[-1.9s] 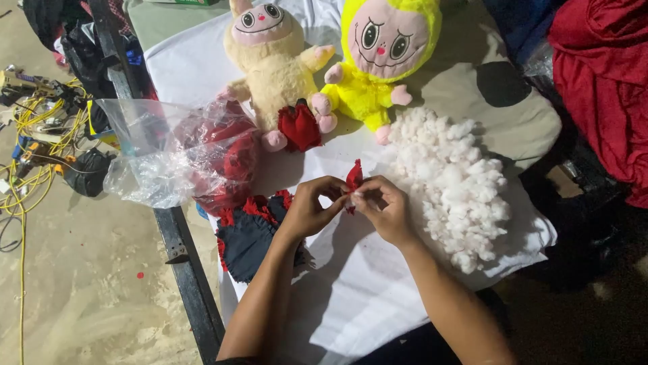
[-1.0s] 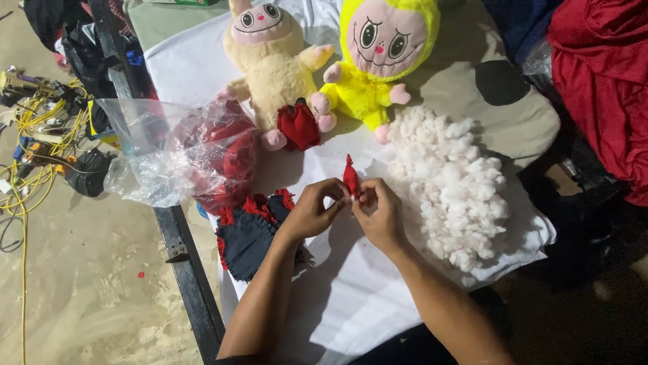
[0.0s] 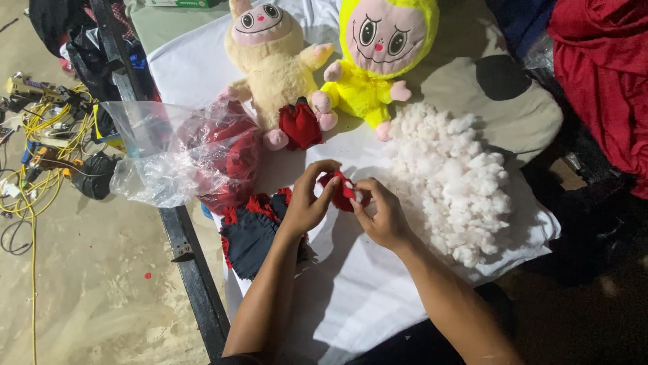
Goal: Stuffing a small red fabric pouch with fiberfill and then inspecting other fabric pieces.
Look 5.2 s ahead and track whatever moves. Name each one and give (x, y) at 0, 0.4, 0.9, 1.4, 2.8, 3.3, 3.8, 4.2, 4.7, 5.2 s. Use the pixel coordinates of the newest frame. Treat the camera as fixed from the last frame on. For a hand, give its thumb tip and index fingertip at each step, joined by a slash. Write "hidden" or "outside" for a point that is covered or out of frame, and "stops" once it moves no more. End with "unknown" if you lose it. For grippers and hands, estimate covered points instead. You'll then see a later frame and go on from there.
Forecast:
small red fabric pouch: (339, 191) (338, 195) (341, 197) (341, 200) (354, 176) (349, 180) (347, 182) (323, 167) (324, 173) (338, 178)
small white fiberfill tuft: hidden hidden hidden hidden hidden hidden hidden hidden (378, 201) (371, 179)
left hand: (338, 177)/(339, 168) (337, 173)/(338, 176) (345, 179)/(346, 182) (338, 176)/(339, 177) (337, 180)/(338, 153) (339, 181)/(345, 165) (342, 188)/(345, 166) (312, 167)/(308, 142) (314, 178)/(312, 150) (331, 185)/(326, 157)
right hand: (354, 199)/(354, 189) (345, 200)/(343, 184) (357, 203)/(349, 205) (357, 195)/(348, 185) (348, 196)/(363, 194) (347, 206)/(357, 225) (351, 206)/(359, 227) (365, 197)/(375, 184) (365, 191)/(366, 184) (375, 182)/(383, 179)

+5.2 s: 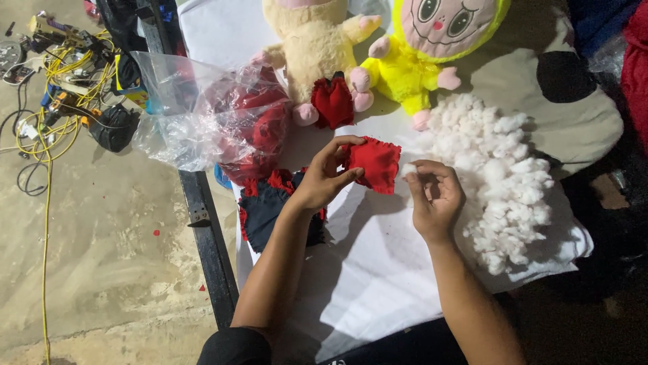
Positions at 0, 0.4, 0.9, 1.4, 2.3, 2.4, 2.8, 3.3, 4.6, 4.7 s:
small red fabric pouch: (373, 164) (376, 165) (378, 164) (380, 169) (379, 169) (379, 168) (385, 168) (384, 170) (386, 157) (385, 161)
small white fiberfill tuft: (408, 170) (404, 168) hidden hidden hidden hidden hidden (385, 184) hidden hidden
left hand: (363, 170)/(363, 140) (369, 171)/(366, 142) (370, 172)/(366, 145) (373, 175)/(376, 145) (379, 184)/(375, 181) (382, 186)/(379, 181) (386, 185)/(385, 181) (382, 179)/(382, 178) (376, 168)/(370, 129) (377, 168)/(372, 130)
right hand: (412, 174)/(421, 172) (397, 182)/(398, 168) (393, 179)/(397, 172) (398, 178)/(397, 173) (389, 181)/(400, 173) (388, 182)/(400, 174) (384, 182)/(388, 176) (391, 180)/(391, 177) (401, 177)/(402, 168) (395, 180)/(391, 177)

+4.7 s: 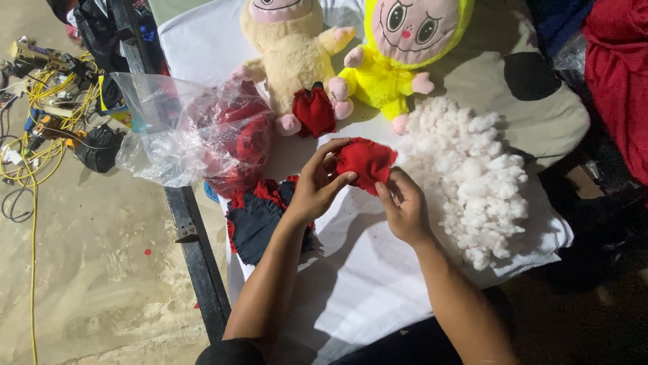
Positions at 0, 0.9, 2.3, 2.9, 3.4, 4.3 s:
small red fabric pouch: (364, 164) (369, 167) (357, 183) (346, 163) (349, 168) (348, 176)
small white fiberfill tuft: hidden hidden hidden (409, 163) (370, 161) (351, 170)
left hand: (356, 172)/(349, 136) (357, 175)/(356, 137) (344, 178)/(351, 164) (329, 153)/(338, 152) (338, 156)/(343, 155) (338, 159)/(343, 158)
right hand: (376, 182)/(372, 180) (377, 187)/(375, 189) (425, 152)/(423, 145) (402, 158)/(394, 150) (368, 161)/(375, 157) (358, 177)/(351, 171)

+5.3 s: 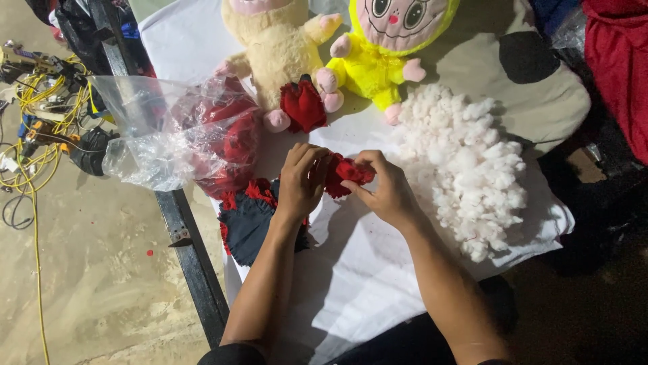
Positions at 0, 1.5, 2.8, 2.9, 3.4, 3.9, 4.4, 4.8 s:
small red fabric pouch: (345, 174) (342, 192) (332, 176) (339, 165) (345, 171) (347, 165) (345, 167) (340, 182)
left hand: (327, 158)/(332, 157) (340, 170)/(349, 170) (329, 157)/(329, 138) (332, 162)/(330, 136) (339, 164)/(341, 147) (336, 163)/(336, 140) (346, 179)/(340, 142) (346, 194)/(346, 167)
right hand: (343, 182)/(354, 162) (339, 210)/(349, 204) (344, 188)/(343, 189) (351, 180)/(351, 177) (349, 189)/(354, 205) (344, 187)/(353, 194) (358, 184)/(359, 189) (364, 188)/(355, 190)

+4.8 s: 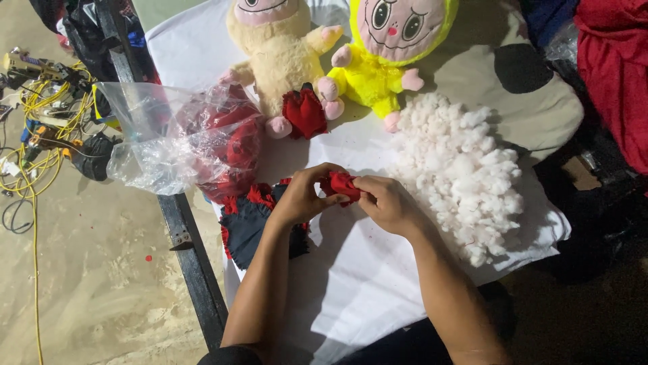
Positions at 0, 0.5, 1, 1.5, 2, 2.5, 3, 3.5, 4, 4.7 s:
small red fabric pouch: (340, 187) (332, 181) (334, 182) (337, 177) (336, 172) (334, 174) stops
left hand: (346, 198)/(346, 172) (337, 195)/(338, 167) (336, 200)/(345, 172) (338, 196)/(341, 167) (336, 186)/(342, 157) (337, 186)/(342, 163) stops
right hand: (363, 192)/(355, 194) (373, 195)/(374, 169) (381, 190)/(376, 167) (389, 181)/(383, 167) (377, 166)/(376, 155) (383, 165)/(367, 169) (369, 178)/(369, 177) (364, 172)/(361, 163) (363, 176)/(359, 167) (354, 180)/(353, 176)

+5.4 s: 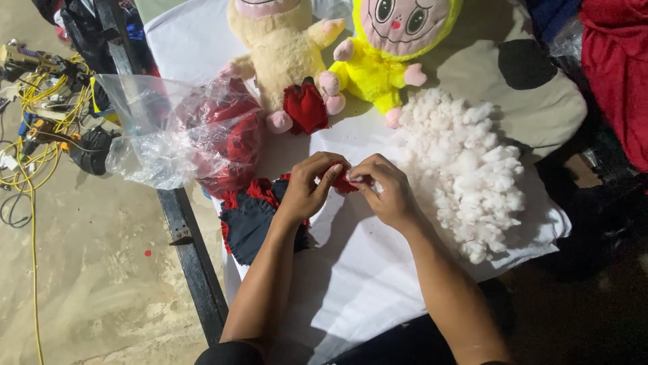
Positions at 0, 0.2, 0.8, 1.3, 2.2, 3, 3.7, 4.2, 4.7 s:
small red fabric pouch: (342, 179) (342, 181) (346, 188) (351, 194) (339, 179) (344, 184) (343, 200) (335, 178) (347, 164)
white fiberfill tuft: (371, 184) (368, 184) (360, 185) (357, 180) (351, 171) hidden hidden hidden hidden
left hand: (341, 163)/(349, 168) (340, 162)/(347, 168) (344, 164)/(348, 174) (351, 169)/(355, 180) (333, 160)/(344, 163) (336, 163)/(346, 164) (352, 172)/(356, 173) (316, 150)/(323, 142) (340, 165)/(337, 139)
right hand: (355, 180)/(350, 176) (356, 181)/(348, 180) (355, 190)/(352, 185) (367, 192)/(358, 195) (354, 180)/(345, 176) (342, 192)/(341, 177) (350, 214)/(354, 215) (341, 198)/(344, 188) (343, 186)/(356, 185)

